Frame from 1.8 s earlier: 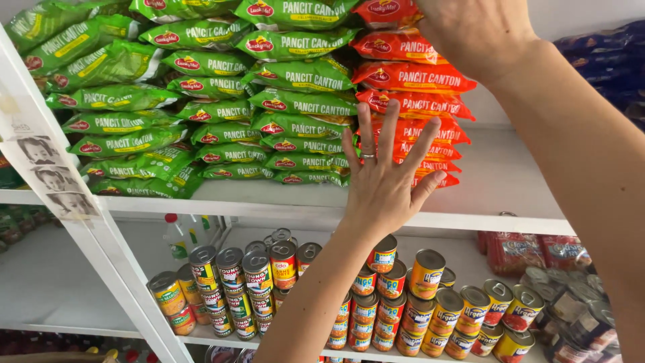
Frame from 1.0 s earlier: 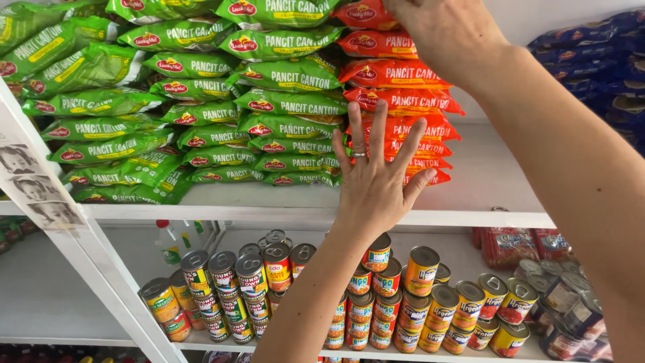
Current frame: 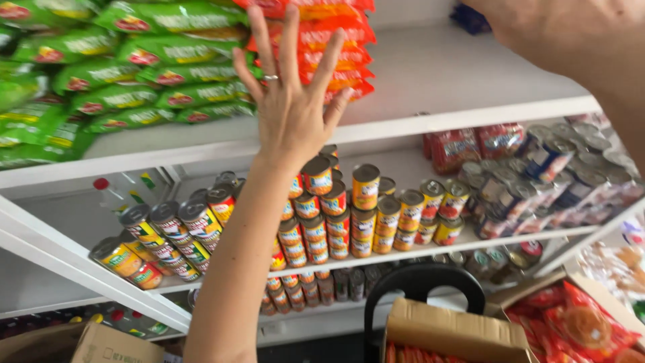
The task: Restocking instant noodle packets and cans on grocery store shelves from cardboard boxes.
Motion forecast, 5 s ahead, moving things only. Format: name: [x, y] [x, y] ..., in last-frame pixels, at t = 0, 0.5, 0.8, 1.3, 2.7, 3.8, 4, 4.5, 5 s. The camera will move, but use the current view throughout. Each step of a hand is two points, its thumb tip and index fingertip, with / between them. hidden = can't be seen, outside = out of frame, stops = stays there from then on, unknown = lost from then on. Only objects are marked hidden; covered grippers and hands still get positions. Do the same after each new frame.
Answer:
orange Pancit Canton noodle packet: hidden [631, 362] [631, 362] [631, 362] outside [557, 287] [564, 304] [509, 288] [493, 273]
left hand: [350, 85]/[340, 31] [476, 213]/[506, 176] [482, 286]/[505, 253] [466, 331]/[493, 305] [495, 360]/[525, 341] [461, 297]/[451, 278] [446, 302]/[472, 283] [434, 283]/[421, 264] [410, 252]/[405, 241]
right hand: [494, 18]/[484, 10] [531, 192]/[520, 183] [531, 270]/[520, 257] [535, 333]/[528, 322] outside [501, 299]/[492, 277] [462, 313]/[454, 276] [456, 286]/[445, 264] [460, 256]/[455, 243]

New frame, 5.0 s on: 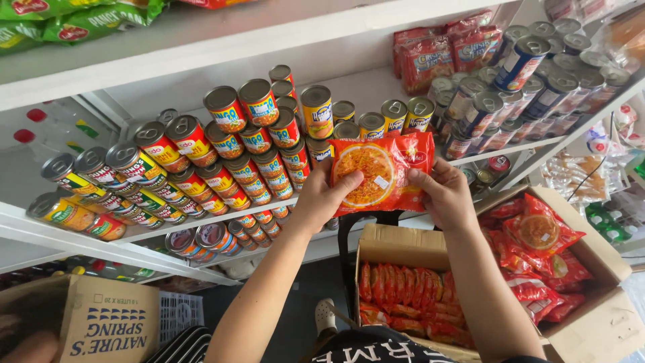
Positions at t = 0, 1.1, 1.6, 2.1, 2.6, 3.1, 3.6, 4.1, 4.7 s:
orange Pancit Canton noodle packet: [381, 173] outside outside outside outside outside hidden hidden hidden
left hand: [357, 173]/[357, 164] [199, 66]/[241, 9] outside outside outside outside outside [418, 131]/[443, 95] [484, 243]/[522, 229]
right hand: [415, 173]/[411, 160] [331, 35]/outside outside outside outside outside outside [475, 125]/[451, 101] [538, 234]/[531, 221]

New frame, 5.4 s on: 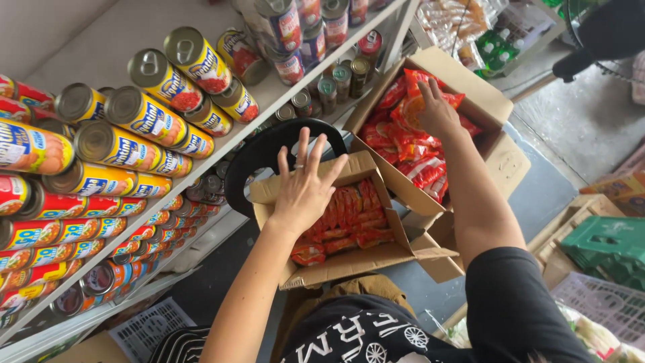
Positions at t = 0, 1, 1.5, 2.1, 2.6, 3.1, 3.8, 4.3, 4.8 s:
orange Pancit Canton noodle packet: [416, 105] [324, 186] [147, 284] [110, 312] [59, 278] outside outside outside hidden
left hand: [332, 187]/[344, 156] [312, 201]/[310, 178] [136, 275]/[106, 237] [93, 303]/[93, 275] [102, 291]/[108, 250] [37, 348]/[24, 299] outside outside unknown
right hand: [420, 117]/[421, 81] [364, 149]/[375, 141] [241, 228]/[234, 186] [218, 228]/[226, 225] [131, 294]/[141, 249] outside outside outside unknown

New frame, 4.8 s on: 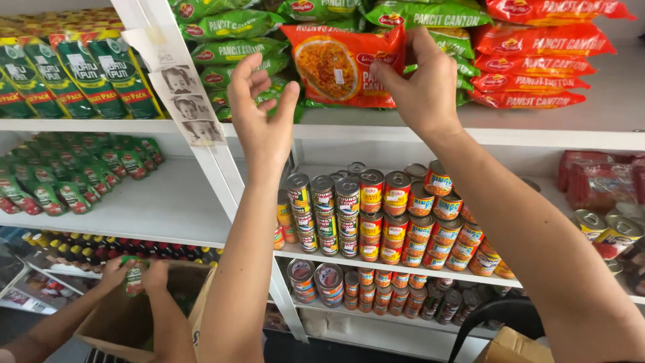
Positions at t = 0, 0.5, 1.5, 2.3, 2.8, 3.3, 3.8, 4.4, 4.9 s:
orange Pancit Canton noodle packet: [345, 67] [334, 77] [327, 74] [323, 85] [361, 93] stops
left hand: [296, 87]/[256, 56] [323, 103]/[319, 93] [347, 111]/[354, 78] [386, 111]/[405, 76] [613, 262]/outside outside outside outside outside
right hand: [376, 67]/[397, 52] [353, 74]/[377, 51] [377, 88]/[372, 78] [441, 119]/[435, 112] outside outside outside outside outside

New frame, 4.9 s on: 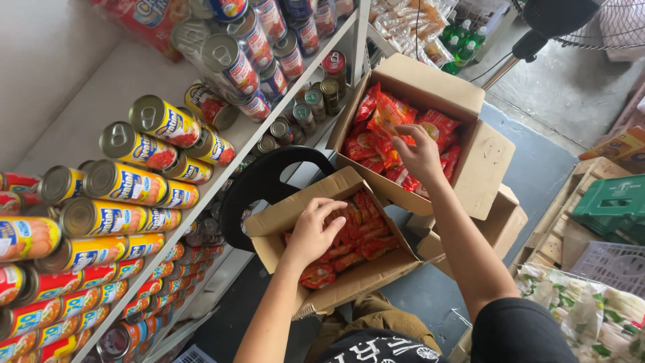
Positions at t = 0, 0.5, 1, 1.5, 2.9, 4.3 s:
orange Pancit Canton noodle packet: [393, 119] [246, 238] outside outside outside outside
left hand: [344, 219]/[345, 205] [247, 226]/[250, 203] outside/[131, 319] outside outside outside
right hand: [394, 138]/[396, 127] [315, 282]/[312, 279] [262, 287]/[258, 261] [255, 291]/[257, 285] [221, 319]/[225, 319] outside/[200, 361]

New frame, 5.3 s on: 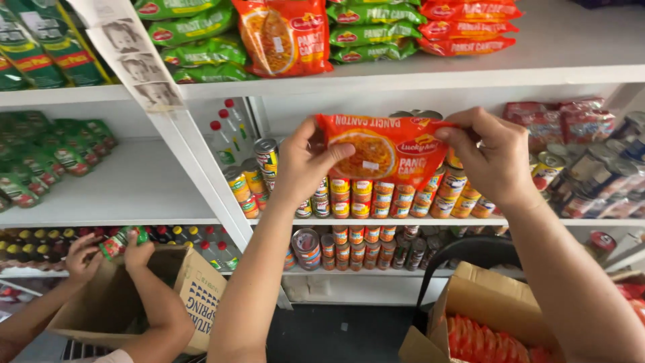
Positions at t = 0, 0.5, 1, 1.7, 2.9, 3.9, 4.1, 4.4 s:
orange Pancit Canton noodle packet: [383, 149] [259, 39] [254, 49] [274, 39] [273, 37] hidden hidden hidden
left hand: [351, 148]/[341, 127] [234, 41]/[208, 21] [233, 54]/[189, 21] [304, 39]/outside [344, 41]/outside [616, 309]/outside [599, 329]/outside [594, 333]/[618, 318]
right hand: [450, 125]/[453, 122] outside [299, 28]/[309, 11] [329, 67]/[335, 57] [385, 72]/[388, 60] outside outside [643, 358]/[639, 353]

